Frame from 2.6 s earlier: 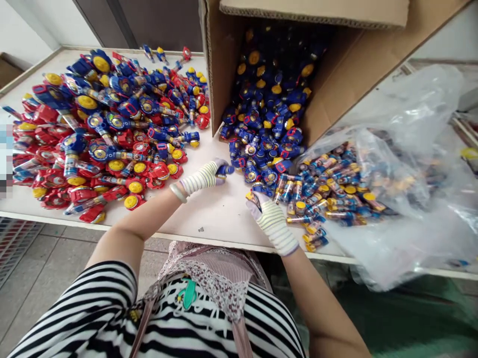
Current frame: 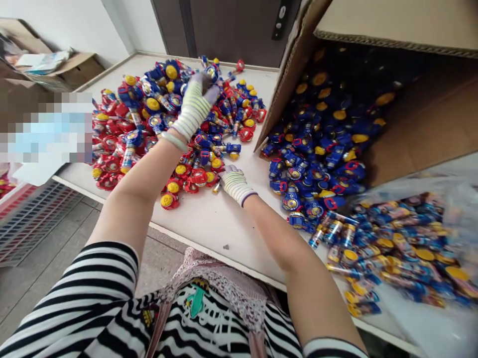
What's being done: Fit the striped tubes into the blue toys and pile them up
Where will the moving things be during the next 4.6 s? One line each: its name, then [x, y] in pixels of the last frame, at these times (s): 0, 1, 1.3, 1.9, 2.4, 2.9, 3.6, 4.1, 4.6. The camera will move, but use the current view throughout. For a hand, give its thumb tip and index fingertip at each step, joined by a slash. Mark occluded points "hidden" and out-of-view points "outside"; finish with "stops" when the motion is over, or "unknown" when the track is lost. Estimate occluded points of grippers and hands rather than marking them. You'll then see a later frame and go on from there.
blue toy with yellow cap: hidden [256, 217] [263, 229] [257, 226] hidden hidden hidden hidden hidden
striped tube: hidden [274, 232] [274, 244] [264, 247] hidden hidden hidden hidden hidden
blue toy with yellow cap: hidden [286, 231] [286, 231] [286, 231] [286, 231] [283, 231] [285, 238] [262, 199] hidden
striped tube: hidden hidden hidden hidden hidden [278, 240] [276, 253] [269, 218] hidden
left hand: [220, 84]/[214, 77] [256, 212]/[260, 206] [269, 224]/[271, 221] [264, 212]/[266, 211] [274, 225]/[283, 203] [276, 215]/[273, 206] [282, 231]/[279, 221] [256, 182]/[253, 176] [270, 186]/[273, 172]
right hand: [220, 178]/[217, 175] [273, 236]/[272, 223] [268, 244]/[268, 240] [265, 239]/[252, 240] [334, 253]/[340, 249] [271, 238]/[273, 228] [281, 241]/[263, 245] unknown

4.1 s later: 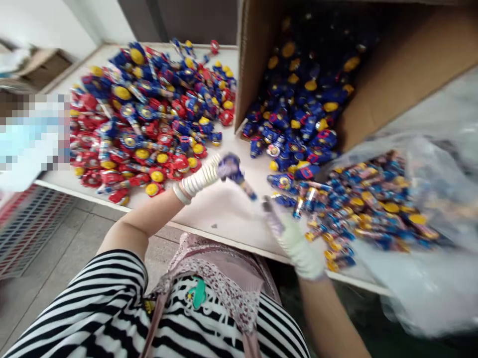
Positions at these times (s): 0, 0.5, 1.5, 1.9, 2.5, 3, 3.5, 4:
blue toy with yellow cap: [284, 201] [284, 201] [251, 203] [247, 205] [236, 198] hidden hidden hidden
striped tube: hidden hidden [264, 220] [258, 224] [251, 218] hidden hidden hidden
blue toy with yellow cap: [281, 182] [281, 182] [281, 182] [281, 182] [281, 182] [281, 182] [258, 177] [244, 191]
striped tube: hidden hidden hidden hidden hidden hidden [287, 203] [265, 210]
left hand: [232, 156]/[230, 153] [247, 161]/[249, 147] [255, 200]/[257, 197] [252, 200]/[253, 200] [237, 180]/[240, 183] [234, 150]/[237, 137] [260, 185]/[264, 170] [252, 186]/[250, 182]

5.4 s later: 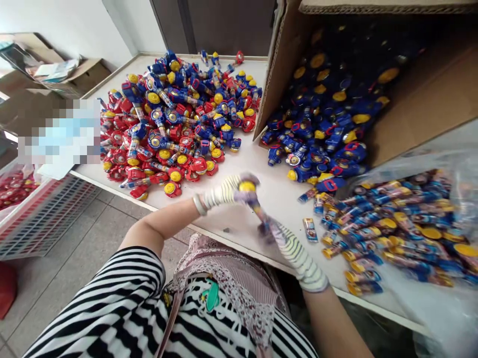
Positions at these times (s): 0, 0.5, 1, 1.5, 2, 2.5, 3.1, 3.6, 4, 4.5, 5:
blue toy with yellow cap: hidden hidden hidden [269, 206] [250, 192] [226, 157] [196, 112] stops
striped tube: [310, 230] [306, 226] [293, 218] [287, 234] [268, 224] [238, 159] [207, 95] stops
blue toy with yellow cap: hidden hidden hidden hidden hidden hidden [278, 188] [272, 198] stops
striped tube: hidden hidden hidden hidden hidden hidden [295, 221] [281, 218] [278, 222] [277, 221] [273, 225]
left hand: [255, 185]/[251, 177] [269, 151]/[266, 141] unknown
right hand: [271, 222]/[263, 222] [303, 229]/[308, 221] [284, 220]/[285, 211] [283, 221]/[267, 230] [277, 216]/[264, 220] [332, 209]/[336, 202] [291, 221]/[288, 215] [279, 220]/[279, 213] [274, 222]/[275, 216] [273, 220]/[274, 217] [268, 217]/[263, 225]

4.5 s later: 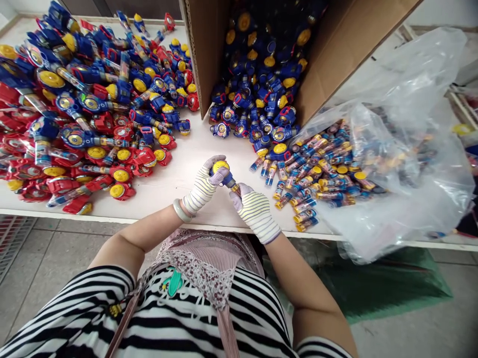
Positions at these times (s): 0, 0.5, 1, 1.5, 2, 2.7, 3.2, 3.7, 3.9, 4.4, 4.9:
blue toy with yellow cap: [223, 172] [220, 173] [216, 170] [212, 167] [166, 127] [81, 53] hidden hidden hidden hidden hidden
striped tube: [236, 191] [232, 195] [228, 193] [224, 195] hidden hidden hidden hidden hidden hidden hidden
blue toy with yellow cap: hidden hidden hidden hidden [221, 129] [215, 157] [221, 170] [221, 174] [215, 176] hidden hidden
striped tube: hidden hidden hidden hidden [259, 171] [247, 175] [237, 185] [236, 194] [230, 202] hidden hidden
striped tube: hidden hidden hidden hidden hidden hidden [248, 164] [248, 164] [248, 164] [235, 161] [243, 165]
left hand: [225, 167]/[223, 158] [226, 170]/[224, 159] [222, 167]/[222, 157] [226, 170]/[226, 159] [144, 80]/[116, 55] [214, 153]/[219, 148] [230, 169]/[227, 163] [227, 167]/[227, 164] [226, 180]/[228, 172] [163, 78]/[153, 64] [222, 138]/[225, 125]
right hand: [231, 191]/[233, 188] [225, 189]/[224, 198] [224, 182]/[221, 197] [222, 183]/[216, 198] [254, 173]/[255, 165] [244, 177]/[244, 169] [234, 187]/[236, 183] [228, 188]/[230, 197] [230, 188]/[222, 206] [234, 167]/[240, 161] [242, 175]/[241, 168]

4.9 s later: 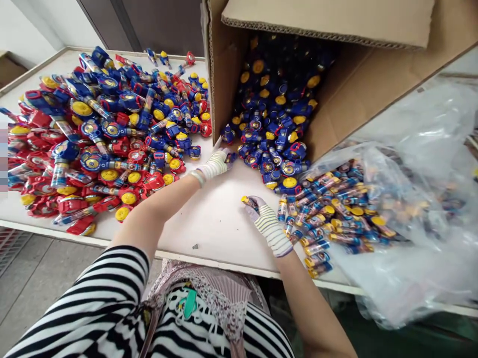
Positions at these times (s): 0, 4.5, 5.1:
left hand: [229, 166]/[233, 154] [216, 166]/[212, 160] [205, 186]/[205, 170]
right hand: [247, 206]/[246, 198] [295, 245]/[286, 235] [288, 230]/[287, 219]

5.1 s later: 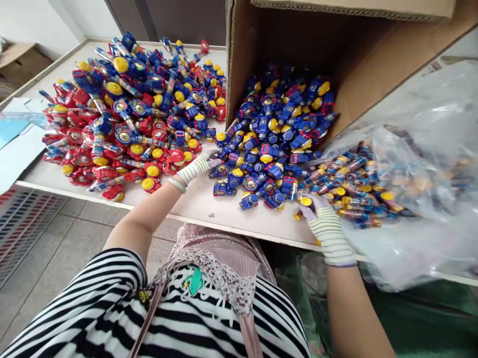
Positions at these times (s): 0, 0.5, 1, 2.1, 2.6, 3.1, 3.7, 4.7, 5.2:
blue toy with yellow cap: [218, 171] [222, 166] [238, 174] [249, 179] [246, 175] [139, 63] stops
striped tube: [308, 203] [258, 190] [252, 193] [253, 210] [245, 203] hidden hidden hidden hidden
blue toy with yellow cap: hidden hidden hidden hidden hidden [227, 148] [224, 160] [241, 181] [244, 188]
striped tube: hidden hidden hidden hidden hidden hidden [331, 196] [257, 204] [260, 214]
left hand: [222, 163]/[221, 150] [226, 162]/[223, 155] [244, 168]/[243, 162] [251, 180]/[250, 167] [236, 166]/[234, 157] unknown
right hand: [300, 202]/[299, 195] [256, 193]/[257, 182] [247, 192]/[246, 190] [254, 195]/[241, 210] [254, 194]/[242, 198] [323, 208]/[323, 203] [319, 199]/[325, 194] [254, 201]/[250, 208] [257, 204]/[250, 218]

